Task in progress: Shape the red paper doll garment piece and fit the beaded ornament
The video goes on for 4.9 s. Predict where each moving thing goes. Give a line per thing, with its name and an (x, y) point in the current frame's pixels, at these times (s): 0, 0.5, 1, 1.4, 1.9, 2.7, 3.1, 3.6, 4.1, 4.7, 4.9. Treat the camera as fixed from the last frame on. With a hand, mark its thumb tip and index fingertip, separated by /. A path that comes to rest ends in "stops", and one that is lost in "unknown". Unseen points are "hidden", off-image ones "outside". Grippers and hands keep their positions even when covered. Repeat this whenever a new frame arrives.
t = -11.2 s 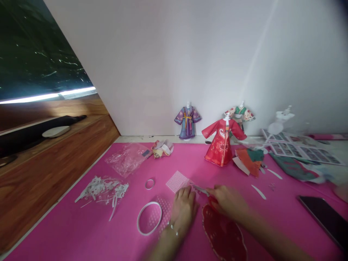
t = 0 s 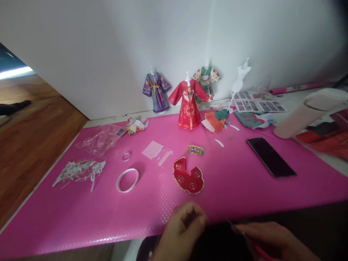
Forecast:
red-handled scissors: hidden (235, 202) (226, 202) (219, 203) (217, 202) (218, 203) (218, 204) (219, 204) (225, 206) (230, 223) (235, 197)
left hand: (205, 216)/(201, 226) (190, 201)/(193, 197) (188, 203)/(197, 194) (189, 202)/(196, 193) (189, 202)/(195, 194) (188, 202)/(196, 193) (189, 202)/(196, 193) (188, 202)/(195, 193) (189, 203)/(192, 194) (192, 211)/(193, 214) (194, 214)/(195, 216)

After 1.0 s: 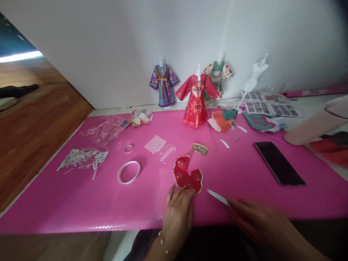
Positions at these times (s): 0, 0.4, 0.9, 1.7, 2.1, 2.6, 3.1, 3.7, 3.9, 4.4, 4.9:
red-handled scissors: (228, 205) (221, 204) (218, 203) (219, 204) (219, 205) (221, 206) (226, 208) (232, 227) (238, 201) (233, 174) (231, 179)
tiny adhesive pearl bead piece: hidden hidden hidden hidden hidden hidden hidden (195, 210) (196, 213) (197, 211) (203, 213)
left hand: (188, 201)/(197, 192) (188, 199)/(196, 192) (188, 200)/(196, 192) (188, 200)/(196, 192) (188, 200)/(196, 192) (188, 200)/(195, 192) (188, 201)/(192, 193) (192, 210)/(193, 213) (195, 213)/(195, 216) (195, 212)/(194, 216) (201, 215)/(200, 219)

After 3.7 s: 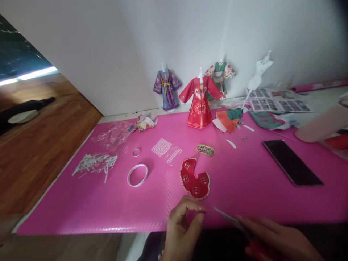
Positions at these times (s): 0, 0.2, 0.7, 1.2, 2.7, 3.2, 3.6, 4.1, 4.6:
red-handled scissors: (244, 228) (248, 202) (241, 175) (240, 180) (244, 183) stops
tiny adhesive pearl bead piece: (204, 211) (205, 214) (206, 213) (213, 215) (225, 237) (223, 231) (221, 226) stops
left hand: (202, 212)/(203, 215) (205, 214)/(205, 217) (205, 214)/(204, 218) (211, 217)/(210, 221) (221, 241)/(221, 248) (217, 234)/(218, 241) (212, 227)/(217, 233) (208, 227)/(215, 235) (208, 228)/(213, 240)
right hand: (250, 241)/(237, 216) (253, 215)/(248, 201) (241, 181)/(240, 176) (244, 187)/(239, 177) (233, 240)/(231, 243) (224, 229)/(231, 237) (222, 222)/(229, 232) (224, 225)/(227, 235) (224, 226)/(228, 237)

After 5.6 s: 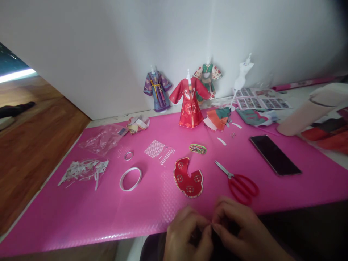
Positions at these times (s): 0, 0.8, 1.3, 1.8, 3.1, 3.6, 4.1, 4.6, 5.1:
tiny adhesive pearl bead piece: (211, 225) (211, 224) (211, 223) (210, 222) (208, 214) (207, 215) (207, 213) (205, 212) (204, 212)
left hand: (202, 226)/(208, 237) (201, 225)/(208, 235) (201, 225)/(208, 234) (200, 224)/(206, 233) (201, 218)/(207, 223) (199, 219)/(206, 224) (200, 217)/(205, 222) (199, 214)/(204, 221) (198, 214)/(201, 221)
right hand: (216, 224)/(219, 234) (214, 224)/(219, 233) (214, 223)/(218, 232) (213, 223)/(217, 231) (210, 217)/(215, 223) (210, 216)/(214, 222) (208, 215)/(215, 220) (207, 213)/(215, 219) (208, 215)/(212, 221)

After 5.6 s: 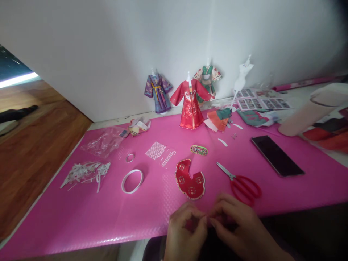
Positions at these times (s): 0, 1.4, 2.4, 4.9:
left hand: (202, 218)/(206, 228) (203, 219)/(207, 229) (203, 221)/(207, 227) (97, 191)/(91, 184)

